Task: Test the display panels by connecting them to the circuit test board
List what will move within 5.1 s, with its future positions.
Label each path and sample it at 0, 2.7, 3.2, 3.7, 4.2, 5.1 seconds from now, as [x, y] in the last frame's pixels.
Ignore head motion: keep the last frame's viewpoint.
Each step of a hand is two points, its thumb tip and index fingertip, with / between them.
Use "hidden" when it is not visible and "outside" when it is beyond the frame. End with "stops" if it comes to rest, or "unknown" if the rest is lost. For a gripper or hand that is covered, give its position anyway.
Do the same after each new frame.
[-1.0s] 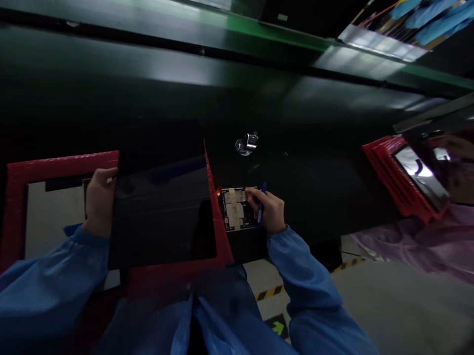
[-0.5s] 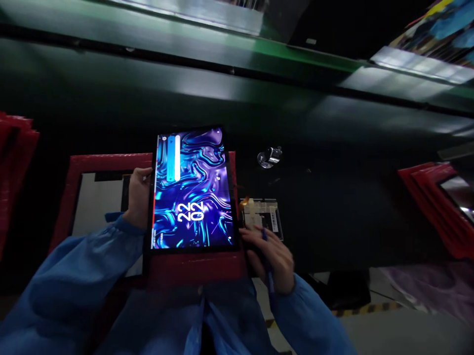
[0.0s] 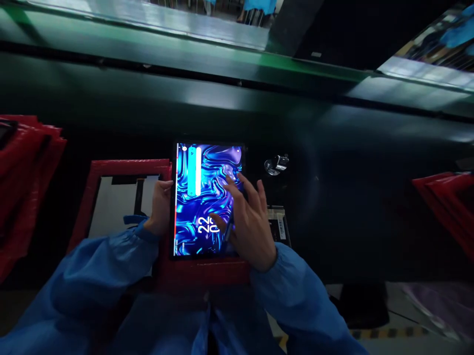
black-framed display panel: hidden hidden [217, 211] [221, 205] stops
blue pen: [230, 223] [256, 159] [263, 155] [257, 152] [263, 155] [277, 154]
right hand: [212, 212]/[219, 188] [227, 180]/[238, 131] [243, 146]/[252, 123] [245, 139]/[243, 133] [246, 137]/[242, 135] [264, 141]/[258, 127]

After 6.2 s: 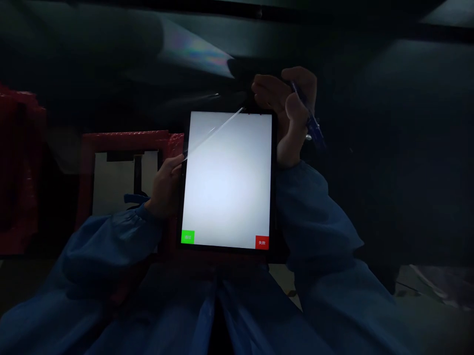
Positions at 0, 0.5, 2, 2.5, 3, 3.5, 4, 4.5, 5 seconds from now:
black-framed display panel: [228, 179] [224, 177] [211, 175] [212, 175] [160, 107] [213, 268] [215, 204] [222, 208] [222, 208]
blue pen: [308, 115] [327, 120] [308, 204] [305, 206] [311, 218] [326, 168] [363, 199] [267, 207] [269, 214]
orange flex cable: hidden hidden [258, 187] [258, 187] [263, 189] [269, 192] [276, 195] [240, 195] [234, 197]
left hand: [183, 157]/[189, 156] [181, 156]/[190, 164] [173, 164]/[162, 151] [172, 156]/[180, 158] [171, 183]/[153, 160] [159, 213]/[203, 227] [159, 199]/[203, 186] [243, 204]/[244, 195] [239, 208]/[235, 211]
right hand: [290, 89]/[286, 78] [304, 76]/[283, 86] [295, 190]/[288, 186] [293, 190]/[286, 188] [257, 193]/[252, 188] [300, 147]/[320, 108] [310, 186]/[324, 175] [240, 215]/[248, 200] [242, 208]/[252, 204]

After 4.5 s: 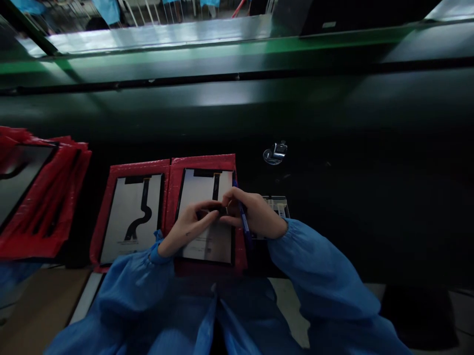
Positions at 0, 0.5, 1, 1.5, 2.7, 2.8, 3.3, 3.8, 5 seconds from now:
black-framed display panel: [207, 214] [207, 214] [207, 214] [205, 214] [134, 208] stops
black-framed display panel: hidden hidden hidden hidden [202, 207] [202, 207] [202, 204] [200, 205] [193, 202]
blue pen: [242, 213] [245, 220] [257, 209] [256, 211] [236, 257] [230, 253] [227, 252] [251, 224] [245, 206]
red bubble-wrap sleeve: [206, 213] [206, 213] [206, 213] [204, 214] [132, 207] stops
orange flex cable: [227, 208] [223, 210] [232, 197] [230, 197] [217, 216] [217, 216] [217, 216] [218, 215] [217, 202]
left hand: [222, 211]/[227, 205] [219, 215]/[218, 219] [172, 200]/[168, 202] [186, 204]/[179, 204] [197, 183]/[198, 177] [194, 182]/[197, 176] [193, 182]/[196, 182] [198, 184]/[200, 191] [208, 196]/[204, 201]
right hand: [220, 220]/[226, 207] [223, 216]/[231, 212] [230, 201]/[245, 200] [228, 200]/[242, 202] [199, 232]/[208, 242] [193, 231]/[206, 240] [197, 235]/[208, 246] [231, 214]/[236, 210] [217, 196]/[231, 198]

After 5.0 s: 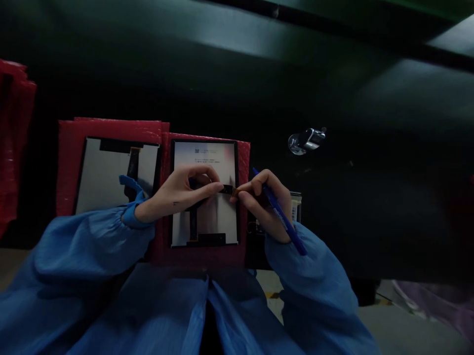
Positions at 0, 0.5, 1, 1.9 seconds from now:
blue pen: [279, 212] [278, 213] [274, 214] [260, 211]
left hand: [229, 190]/[219, 193] [228, 197]/[218, 198] [224, 195]/[224, 199] [225, 199]/[224, 202]
right hand: [239, 191]/[257, 196] [235, 194]/[254, 198] [232, 195]/[250, 199] [227, 195]/[243, 201]

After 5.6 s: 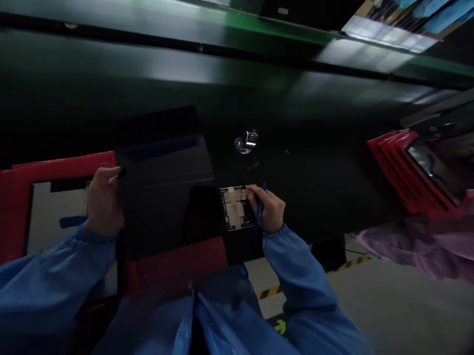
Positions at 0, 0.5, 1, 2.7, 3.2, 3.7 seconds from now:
black-framed display panel: [167, 185] hidden hidden [187, 194] [193, 205] [192, 209]
blue pen: [260, 209] [259, 219] [211, 238] [246, 245] [221, 145] [240, 160]
right hand: [250, 191]/[244, 187] [242, 198]/[240, 185] [183, 229]/[176, 214] [207, 264]/[217, 256] [169, 118]/[189, 127] [215, 158]/[220, 120]

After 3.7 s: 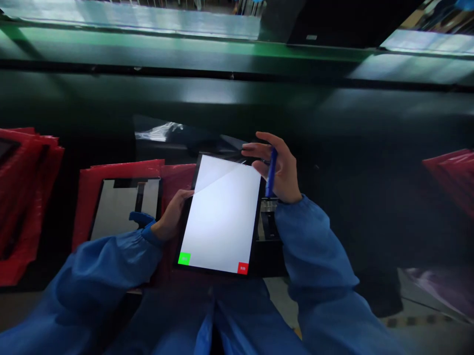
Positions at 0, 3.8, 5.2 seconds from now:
blue pen: [271, 172] [291, 221] [287, 219]
right hand: [248, 168]/[253, 137] [261, 192]/[262, 168] [276, 205]/[269, 201]

